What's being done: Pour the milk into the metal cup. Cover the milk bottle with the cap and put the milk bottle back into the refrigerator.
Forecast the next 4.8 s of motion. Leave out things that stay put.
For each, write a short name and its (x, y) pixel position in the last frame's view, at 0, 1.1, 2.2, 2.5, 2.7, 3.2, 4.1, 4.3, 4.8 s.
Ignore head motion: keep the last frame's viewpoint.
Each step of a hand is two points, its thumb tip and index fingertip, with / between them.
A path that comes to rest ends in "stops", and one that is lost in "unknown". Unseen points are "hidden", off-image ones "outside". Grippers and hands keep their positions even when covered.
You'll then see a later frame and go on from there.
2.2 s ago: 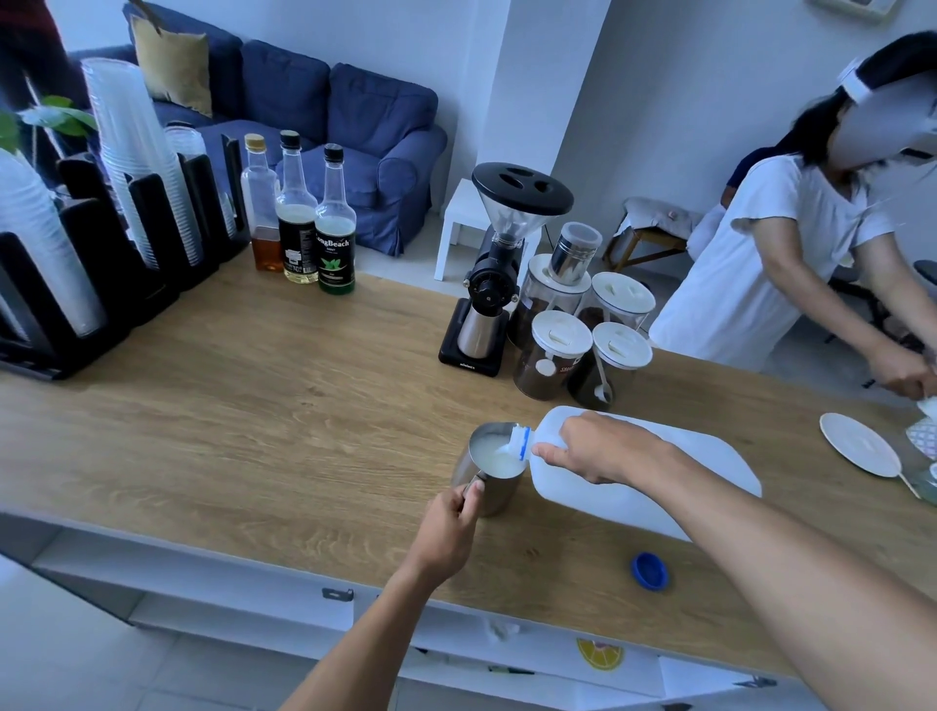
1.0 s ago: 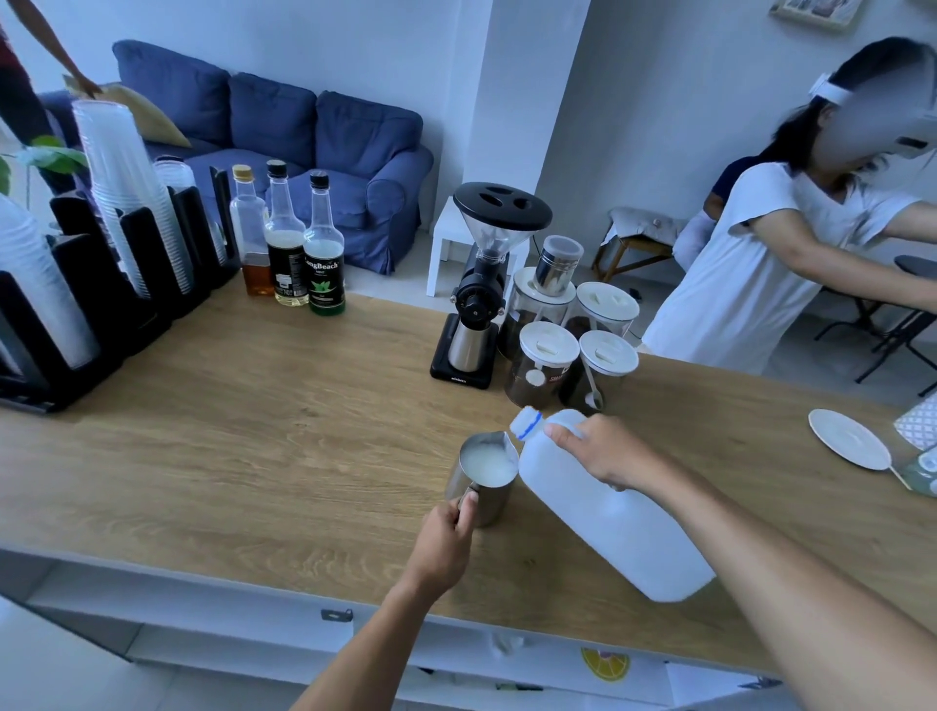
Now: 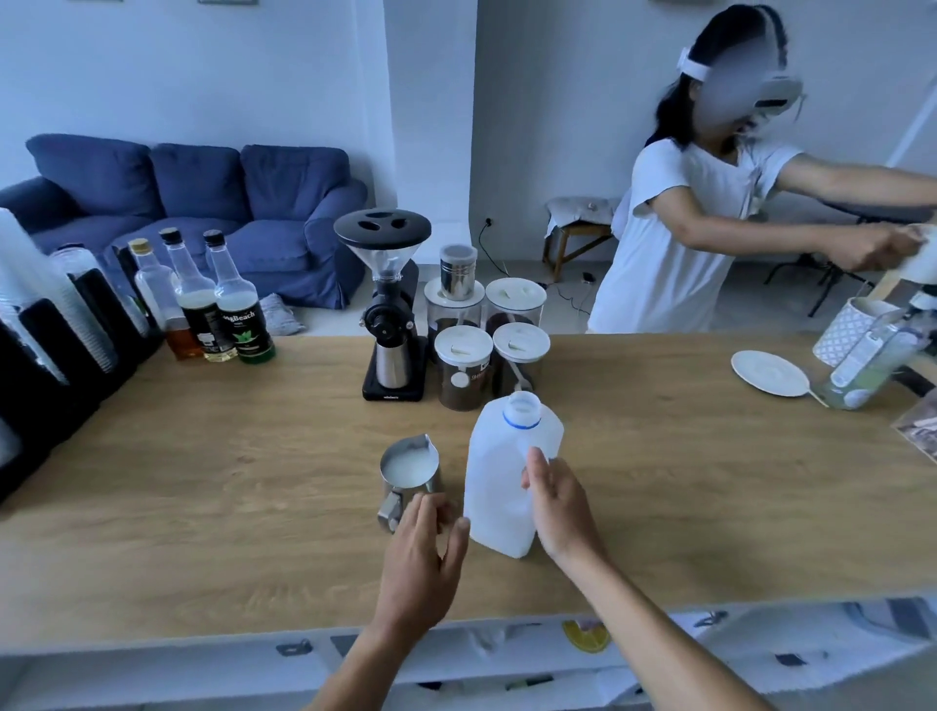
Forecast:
white plastic milk bottle: (509, 476) (539, 506) (533, 521) stops
blue bottle cap: hidden (617, 519) (540, 437) (534, 440) (537, 442) (542, 450) hidden hidden (527, 435)
left hand: (462, 519)/(455, 522) (545, 496)/(529, 528) (526, 493)/(502, 535) (521, 489)/(503, 534) (520, 490)/(506, 535) (525, 494)/(506, 537) (534, 497)/(492, 544) stops
right hand: (536, 446)/(530, 491) (599, 526)/(610, 516) (530, 460)/(508, 418) (528, 460)/(500, 420) (530, 463)/(498, 424) (518, 420)/(547, 435) (500, 439)/(469, 430) (507, 428)/(476, 416) (504, 441)/(483, 427)

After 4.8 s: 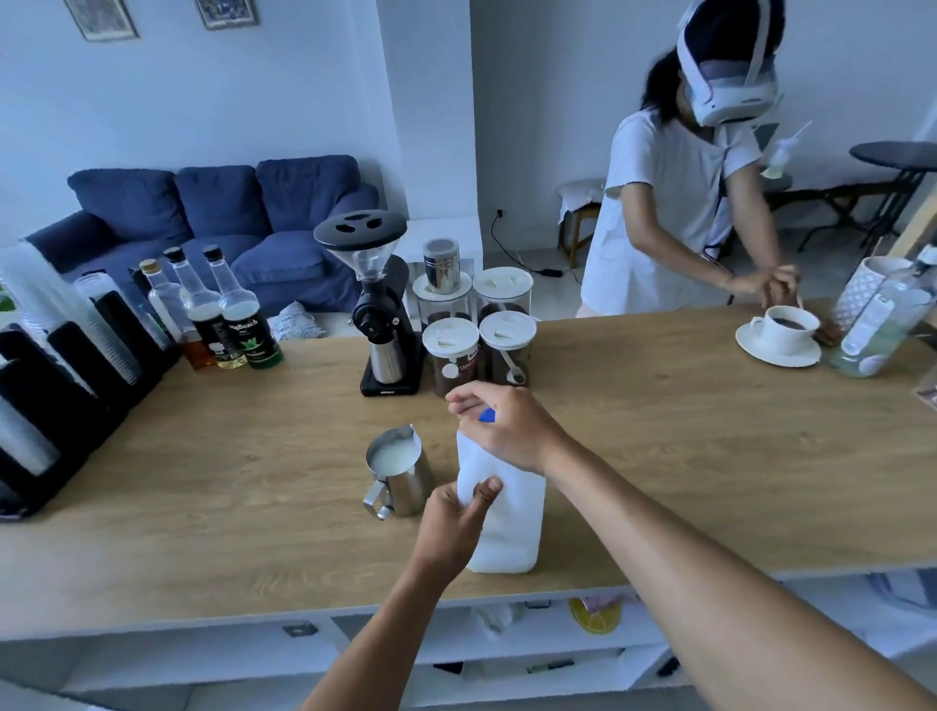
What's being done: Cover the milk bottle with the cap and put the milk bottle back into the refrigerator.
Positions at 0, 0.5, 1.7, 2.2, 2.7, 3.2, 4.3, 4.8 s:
white plastic milk bottle: (501, 498) (483, 512) hidden hidden hidden hidden hidden hidden
left hand: (502, 478)/(467, 520) (486, 488)/(455, 519) unknown
right hand: (468, 424)/(449, 411) (479, 411)/(470, 420) unknown

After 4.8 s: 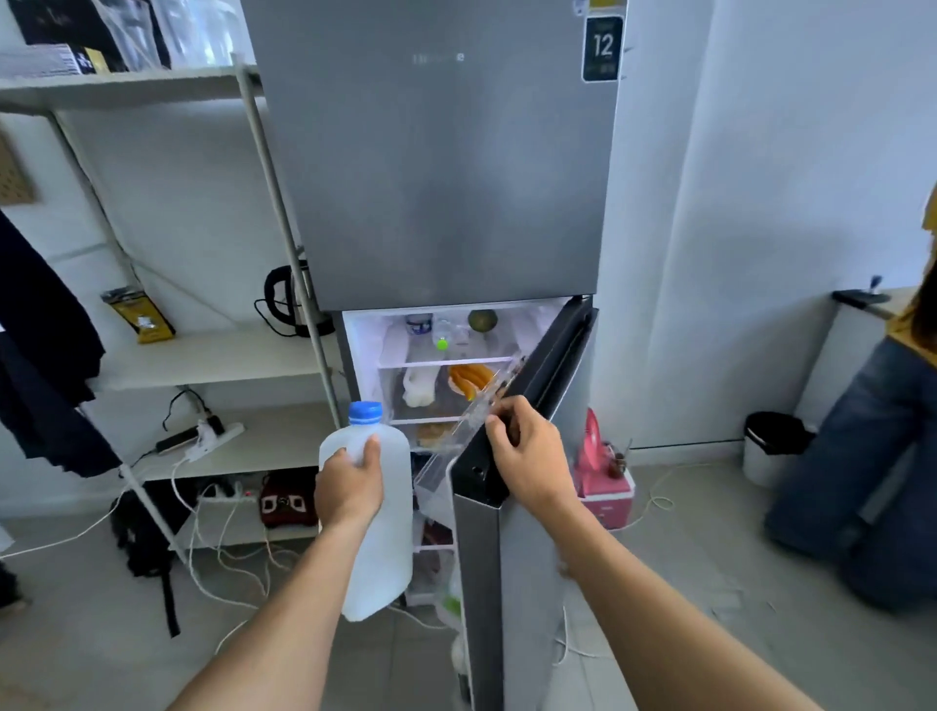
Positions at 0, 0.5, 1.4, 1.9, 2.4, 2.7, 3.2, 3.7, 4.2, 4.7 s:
white plastic milk bottle: (369, 517) (477, 517) (554, 545) (482, 579) (508, 570) (536, 564) (555, 564) (576, 606) (577, 604) (554, 567)
blue bottle cap: (366, 412) (486, 409) (570, 445) (479, 511) (483, 516) (511, 526) (551, 529) (561, 569) (566, 571) (549, 539)
gray lower refrigerator door: (527, 513) (612, 545) (658, 563) (716, 505) stops
left hand: (369, 436)/(360, 467) (483, 434)/(469, 459) (553, 468)/(553, 513) (495, 554)/(477, 573) (500, 557)/(499, 574) (532, 560)/(527, 573) (565, 558)/(552, 558) (563, 599)/(558, 603) (572, 598)/(564, 604) (541, 548)/(544, 559)
right hand: (493, 418)/(494, 423) (698, 446)/(695, 448) (700, 485)/(739, 447) (575, 577)/(570, 560) (567, 546)/(579, 534) (574, 546)/(576, 542) (573, 554)/(573, 548) (576, 560)/(576, 553) (580, 567)/(575, 556) (564, 550)/(569, 543)

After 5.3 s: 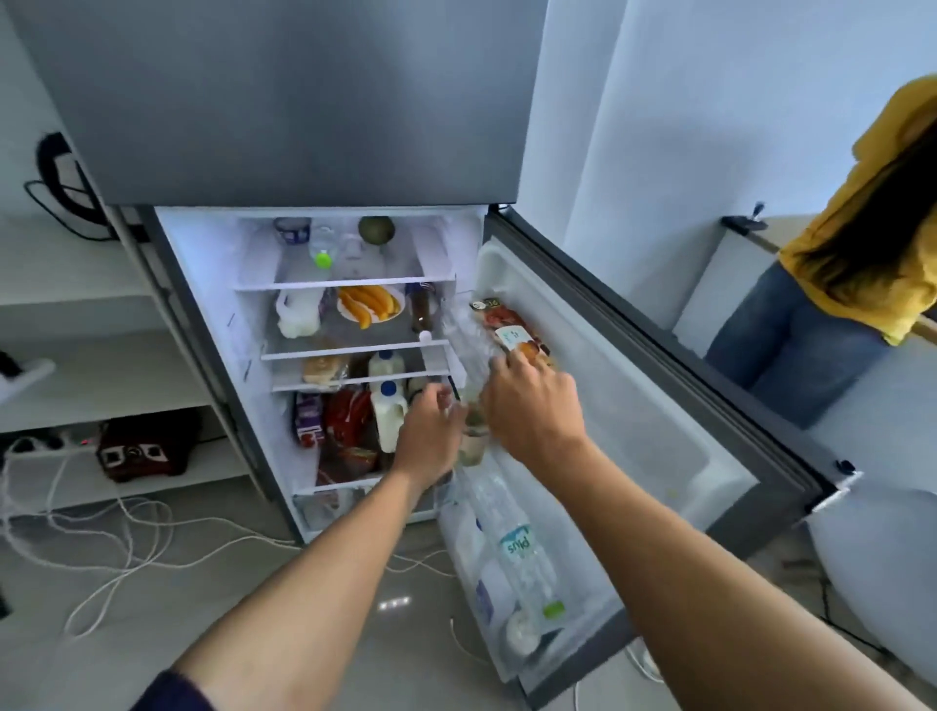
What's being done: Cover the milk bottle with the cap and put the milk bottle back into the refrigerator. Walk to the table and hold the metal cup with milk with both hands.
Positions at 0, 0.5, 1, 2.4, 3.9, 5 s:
gray lower refrigerator door: (622, 462) (566, 481) (492, 452) (390, 350) (417, 363) hidden
left hand: (465, 397)/(455, 395) (564, 479)/(541, 413) (437, 479)/(431, 409) (153, 155)/(153, 64) (169, 181)/(164, 111) unknown
right hand: (496, 376)/(499, 372) (700, 409)/(717, 348) (567, 398)/(573, 349) (235, 280)/(222, 275) (236, 260)/(230, 246) unknown

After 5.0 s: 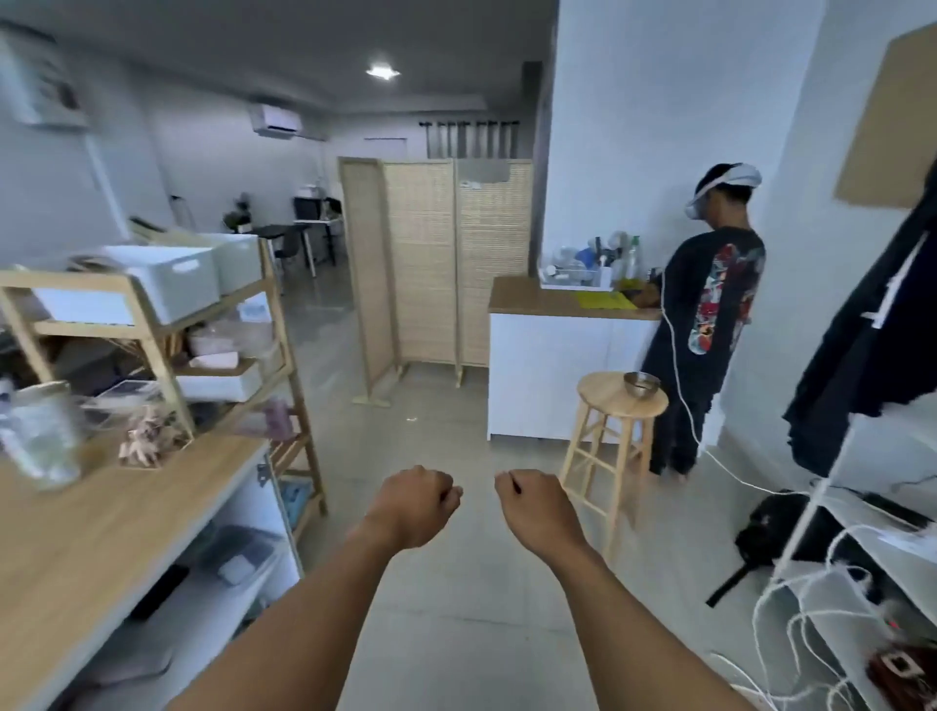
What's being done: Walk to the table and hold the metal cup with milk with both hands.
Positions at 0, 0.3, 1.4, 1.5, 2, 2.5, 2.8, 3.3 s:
left hand: (458, 483)/(438, 501) (143, 544)/(118, 581) unknown
right hand: (502, 475)/(516, 510) (200, 522)/(221, 551) outside outside unknown

